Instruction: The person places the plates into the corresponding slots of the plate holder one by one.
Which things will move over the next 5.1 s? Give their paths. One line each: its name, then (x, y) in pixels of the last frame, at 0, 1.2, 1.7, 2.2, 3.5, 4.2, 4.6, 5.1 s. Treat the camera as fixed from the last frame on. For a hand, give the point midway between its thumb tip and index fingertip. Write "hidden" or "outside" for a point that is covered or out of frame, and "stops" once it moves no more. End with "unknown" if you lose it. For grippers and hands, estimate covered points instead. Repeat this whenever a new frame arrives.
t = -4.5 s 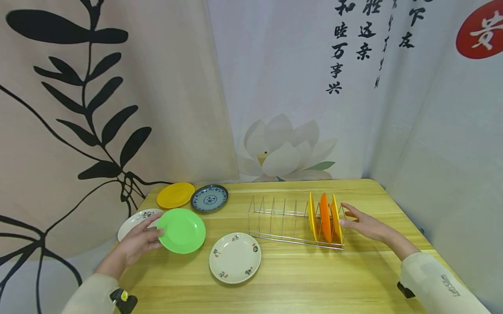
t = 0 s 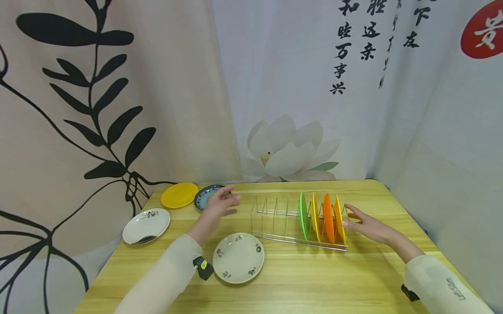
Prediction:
cream plate with floral pattern: (238, 258) (238, 258) (238, 258) (237, 258) (224, 259) (211, 238) (209, 215) (224, 197)
left hand: (233, 192) (203, 238) (210, 244) (215, 247) (201, 247) (188, 226) (185, 205) (201, 188)

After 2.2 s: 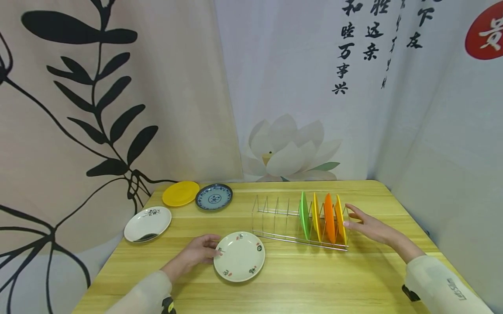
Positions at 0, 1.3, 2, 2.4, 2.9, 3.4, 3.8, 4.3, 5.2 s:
cream plate with floral pattern: (239, 256) (225, 257) (212, 236) (210, 214) (225, 196) (243, 190) (258, 188) (278, 192) (289, 202)
left hand: (216, 246) (202, 246) (189, 224) (187, 204) (202, 187) (220, 180) (237, 177) (259, 181) (278, 190)

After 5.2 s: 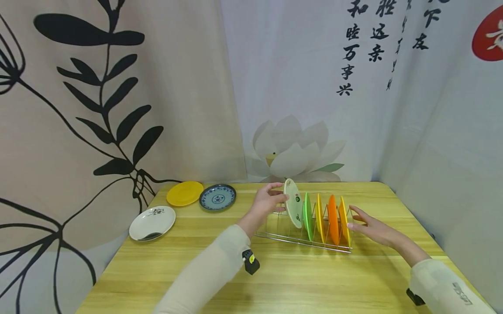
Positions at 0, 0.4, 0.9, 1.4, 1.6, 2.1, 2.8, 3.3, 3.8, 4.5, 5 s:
cream plate with floral pattern: (293, 203) (296, 215) stops
left hand: (282, 190) (282, 197) (265, 199) (223, 205) (201, 205) (169, 206) (182, 202) (184, 204) (191, 206) (198, 204) (200, 205)

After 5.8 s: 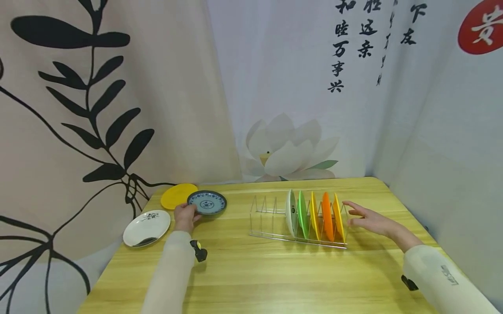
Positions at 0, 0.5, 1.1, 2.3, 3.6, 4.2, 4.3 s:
blue patterned plate: (207, 203) (205, 204) (216, 193) (253, 185) (275, 197) (279, 212) (279, 212)
left hand: (188, 206) (184, 200) (193, 189) (231, 179) (262, 187) (253, 191) (249, 191)

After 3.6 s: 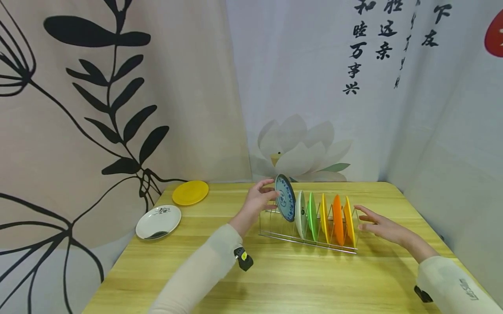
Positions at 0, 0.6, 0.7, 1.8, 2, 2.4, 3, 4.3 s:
blue patterned plate: (285, 198) (289, 213) stops
left hand: (273, 187) (263, 191) (259, 191) (171, 197) (155, 203) (128, 219) (134, 233) unknown

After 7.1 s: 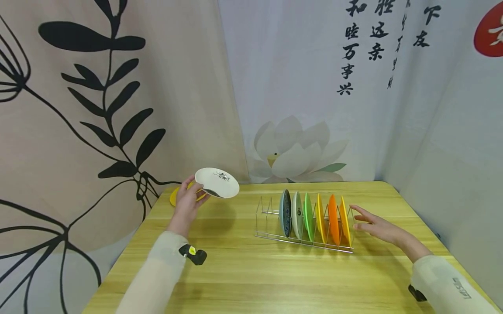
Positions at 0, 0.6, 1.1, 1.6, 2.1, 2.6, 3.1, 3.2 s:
white plate with black ink design: (217, 182) (238, 182) (254, 186) (263, 193) (269, 198) (273, 212) stops
left hand: (194, 180) (216, 176) (233, 179) (245, 183) (256, 186) (255, 190) (239, 189) (234, 190)

